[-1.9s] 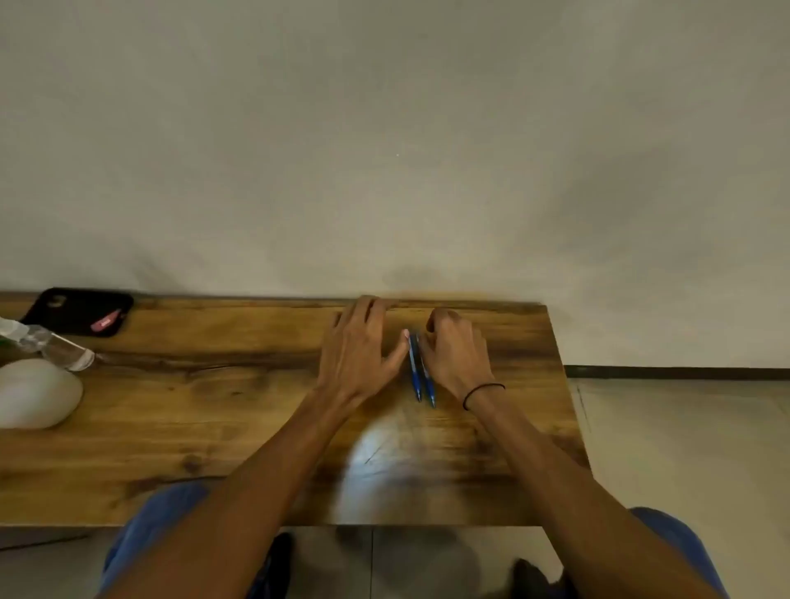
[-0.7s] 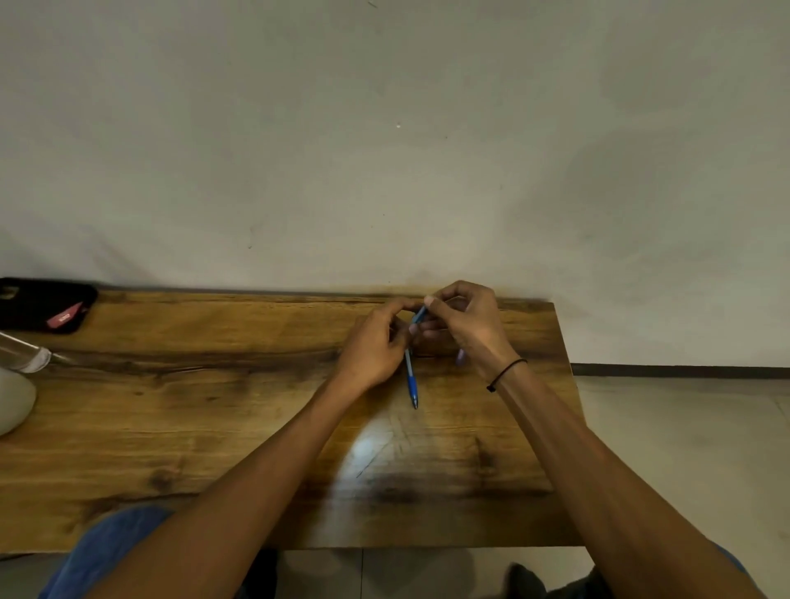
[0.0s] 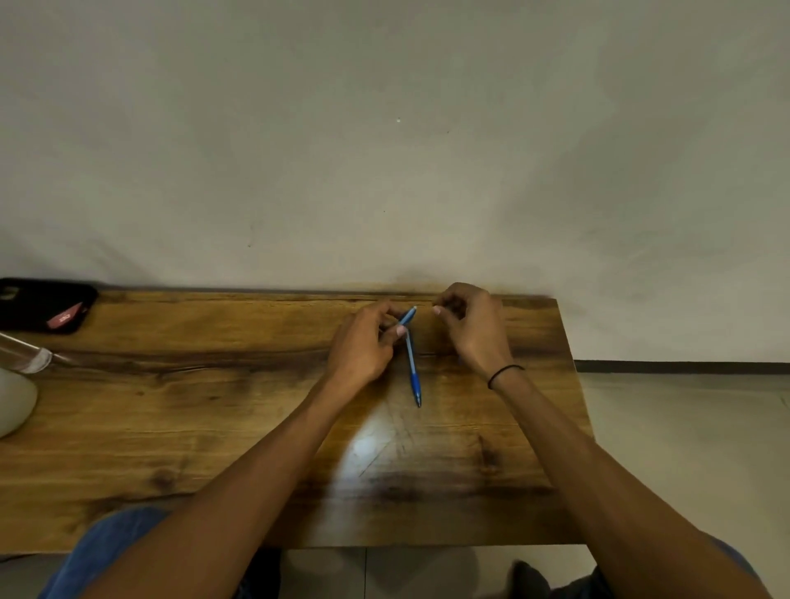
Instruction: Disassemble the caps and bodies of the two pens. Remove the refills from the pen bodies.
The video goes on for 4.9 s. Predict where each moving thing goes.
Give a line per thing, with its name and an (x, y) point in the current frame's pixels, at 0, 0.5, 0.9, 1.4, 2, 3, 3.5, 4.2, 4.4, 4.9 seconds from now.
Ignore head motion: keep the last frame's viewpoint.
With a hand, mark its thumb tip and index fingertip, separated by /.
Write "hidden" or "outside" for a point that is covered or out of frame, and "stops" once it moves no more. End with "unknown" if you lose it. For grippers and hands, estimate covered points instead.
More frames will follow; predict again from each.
blue mechanical pencil: (404, 321) (386, 328) (382, 327) (386, 324) hidden (375, 333) stops
translucent purple lead case: hidden hidden hidden (465, 346) (454, 316) (456, 316) (450, 315) (388, 316) stops
small blue lead case cap: hidden hidden hidden hidden (450, 303) (435, 340) (428, 359) stops
tiny translucent pencil end cap: (436, 309) (434, 315) (432, 320) (430, 327) stops
left hand: (401, 323)/(405, 308) (384, 327)/(381, 318) (389, 325)/(377, 321) (395, 316)/(388, 300) (426, 300)/(424, 299) (430, 349)/(419, 356) (393, 276)/(415, 305) (297, 271)/(402, 254) stops
right hand: (437, 309)/(437, 309) (431, 322)/(432, 323) (433, 324)/(436, 327) (458, 312)/(475, 319) (445, 322)/(453, 316) (447, 315)/(457, 306) (440, 314)/(450, 306) (398, 318)/(390, 307) (402, 315)/(390, 291) (405, 315)/(395, 304)

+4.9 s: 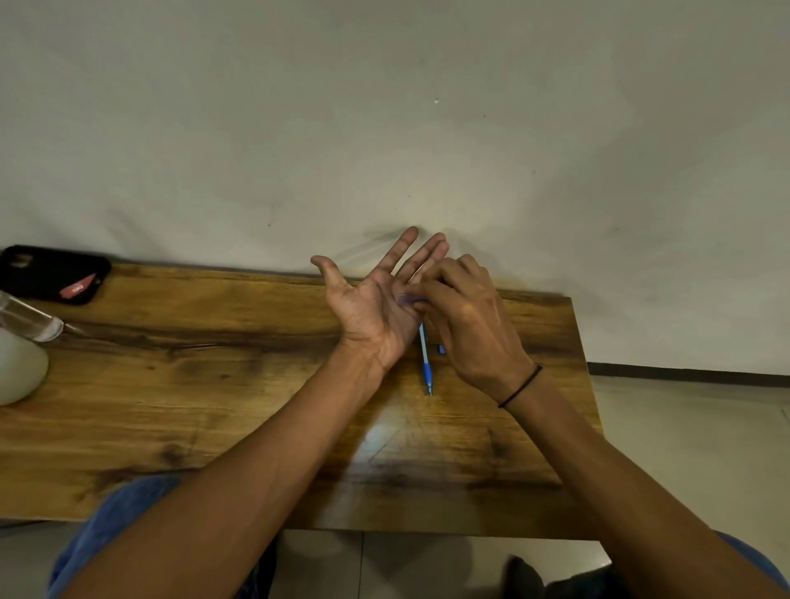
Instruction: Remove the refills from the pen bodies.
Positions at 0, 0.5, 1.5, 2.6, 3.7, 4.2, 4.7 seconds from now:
translucent purple lead case: (416, 299) (416, 299) (421, 295) (456, 268) (464, 266) (469, 267) (459, 257)
thin pencil lead: hidden hidden hidden (429, 265) (438, 262) (432, 254) (418, 240)
left hand: (321, 247)/(426, 242) (321, 248)/(423, 241) (319, 246)/(422, 235) (415, 262)/(418, 268) (416, 256)/(418, 257) (408, 245)/(408, 247) (393, 243)/(395, 250)
right hand: (425, 302)/(415, 290) (430, 303)/(415, 289) (431, 298)/(418, 281) (464, 272)/(455, 251) (468, 271)/(463, 242) (470, 269)/(463, 257) (455, 264)/(459, 251)

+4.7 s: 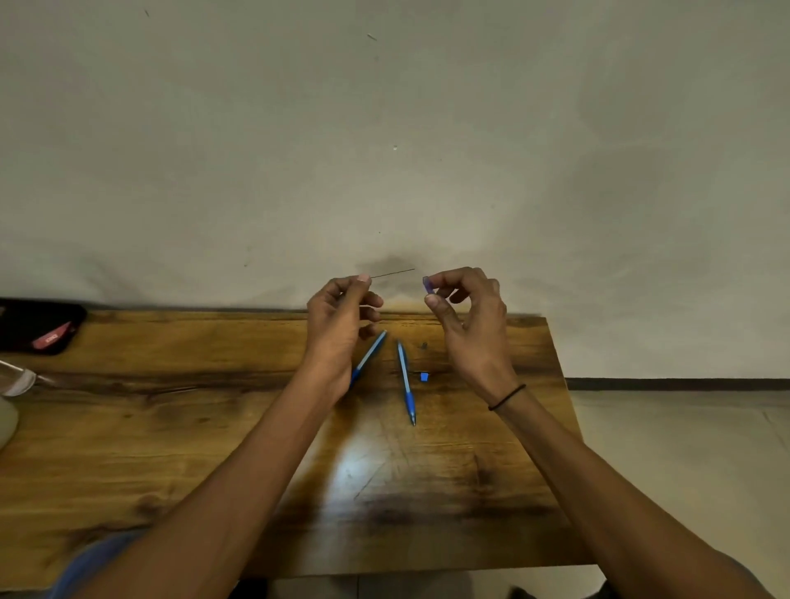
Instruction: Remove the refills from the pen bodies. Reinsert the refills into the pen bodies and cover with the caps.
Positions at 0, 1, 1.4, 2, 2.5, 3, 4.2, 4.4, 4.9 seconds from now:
translucent purple lead case: (430, 288) (380, 314) (383, 317) (384, 317) (384, 318) (390, 325) (401, 326) stops
small blue lead case cap: (423, 377) (423, 377) (423, 377) (410, 341) (388, 309) (404, 310) (417, 317) stops
thin pencil lead: (390, 273) (393, 279) (396, 282) (397, 281) (395, 288) (393, 295) (403, 297) stops
left hand: (366, 277)/(369, 284) (379, 295)/(382, 297) (382, 297)/(385, 301) (382, 297)/(386, 299) (382, 304)/(388, 303) (378, 297)/(381, 301) (382, 294)/(381, 298) stops
right hand: (427, 295)/(429, 283) (435, 317)/(427, 312) (424, 373)/(425, 360) (410, 341)/(412, 334) (392, 310)/(384, 296) (399, 314)/(402, 308) (413, 322)/(417, 315) (415, 324)/(417, 315) (416, 328)/(417, 316)

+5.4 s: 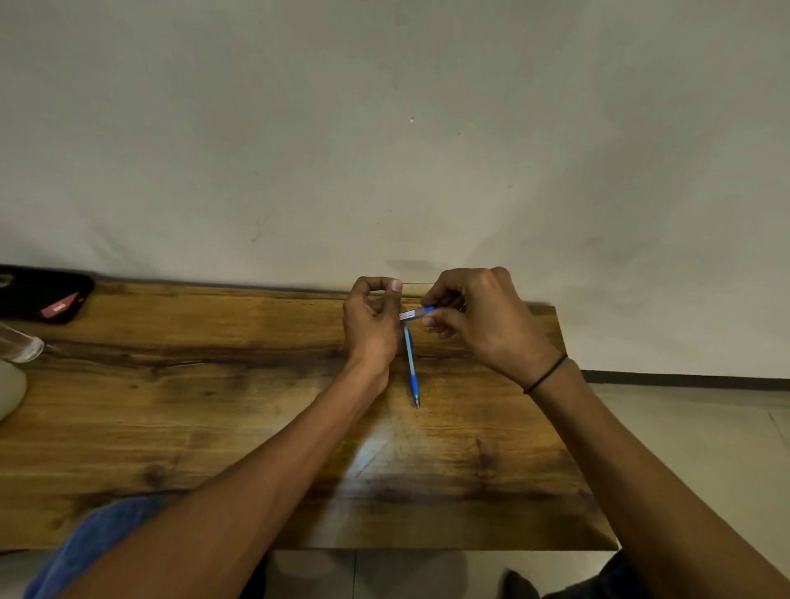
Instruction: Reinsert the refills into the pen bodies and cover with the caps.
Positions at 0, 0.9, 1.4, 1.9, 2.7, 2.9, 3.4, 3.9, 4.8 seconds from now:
blue mechanical pencil: hidden hidden hidden hidden (361, 354) (381, 328) (404, 308) (417, 302) (418, 304)
translucent purple lead case: (413, 314) (451, 294) (454, 329) (461, 338) stops
small blue lead case cap: (430, 310) (450, 274) (450, 323) stops
thin pencil lead: (416, 283) (400, 272) (405, 271) (414, 278) (422, 282) (420, 286) (423, 277) (426, 266) hidden
left hand: (396, 280)/(395, 283) (373, 276)/(376, 278) (379, 275)/(382, 276) (400, 282)/(406, 286) (399, 286)/(390, 293) (390, 329)/(372, 319) (402, 315)/(396, 306) (419, 296)/(411, 287) (421, 298)/(412, 290)
right hand: (428, 312)/(428, 303) (444, 286)/(452, 281) (462, 325)/(463, 329) (426, 295)/(430, 283) (435, 279)/(435, 278) (431, 282)/(434, 280) (445, 263)/(447, 267) (432, 250)/(438, 250) (427, 262)/(431, 259)

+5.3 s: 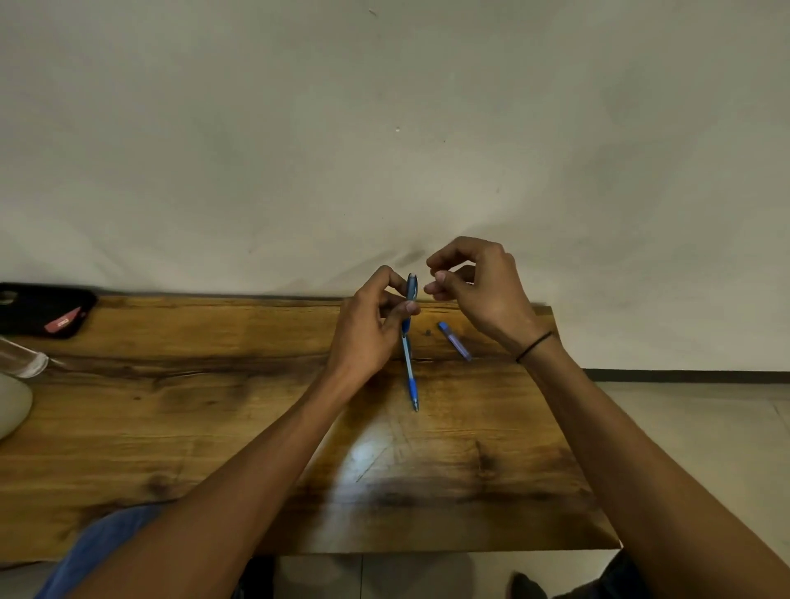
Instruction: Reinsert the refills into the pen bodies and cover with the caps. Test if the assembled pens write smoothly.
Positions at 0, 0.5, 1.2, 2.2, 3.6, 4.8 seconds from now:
blue mechanical pencil: (410, 304) (409, 304) (411, 299) (419, 281) (496, 223) (501, 220)
tiny translucent pencil end cap: hidden hidden (418, 257) (427, 245) (524, 144) (533, 139)
left hand: (413, 299)/(405, 290) (413, 300)/(403, 293) (414, 294)/(407, 285) (420, 279)/(418, 267) (367, 243)/(393, 256) (367, 244)/(393, 256)
right hand: (443, 271)/(434, 264) (431, 328)/(427, 330) (427, 255)/(419, 251) (421, 257)/(416, 259) (520, 147)/(510, 203) (530, 140)/(521, 197)

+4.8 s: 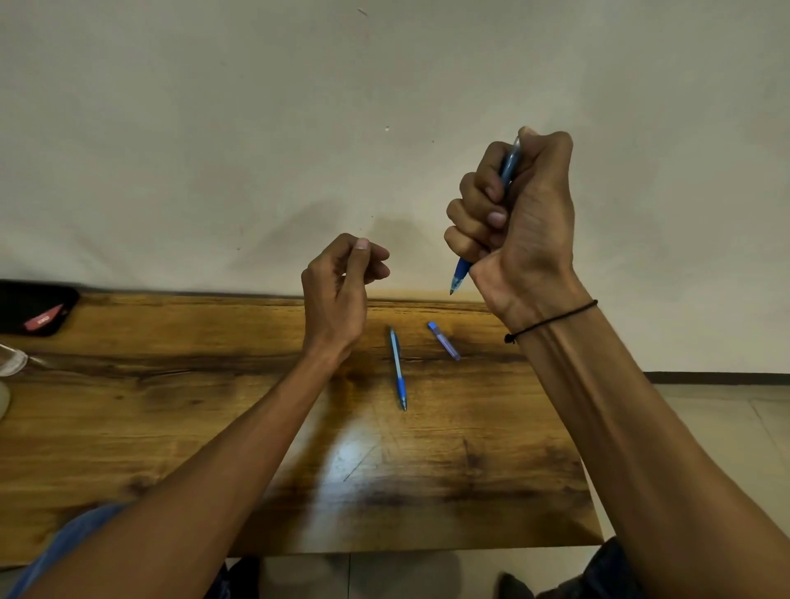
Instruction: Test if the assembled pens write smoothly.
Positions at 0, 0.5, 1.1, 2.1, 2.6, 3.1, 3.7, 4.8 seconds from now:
blue mechanical pencil: (486, 216) (495, 213) (500, 211) (495, 215) (495, 216) (501, 212) (504, 211) (465, 251)
tiny translucent pencil end cap: (518, 140) (533, 137) (543, 138) (536, 143) (536, 145) (545, 141) (548, 141) (480, 196)
left hand: (356, 241)/(382, 254) (356, 243)/(383, 255) (356, 239)/(382, 251) (354, 240)/(381, 251) (354, 241)/(376, 247) (353, 240)/(375, 246) (356, 242)/(377, 248) (376, 253)/(393, 261)
right hand: (516, 140)/(506, 195) (528, 138)/(516, 194) (537, 137)/(523, 190) (531, 140)/(520, 193) (531, 142)/(518, 194) (539, 140)/(527, 190) (543, 139)/(529, 189) (475, 206)/(445, 212)

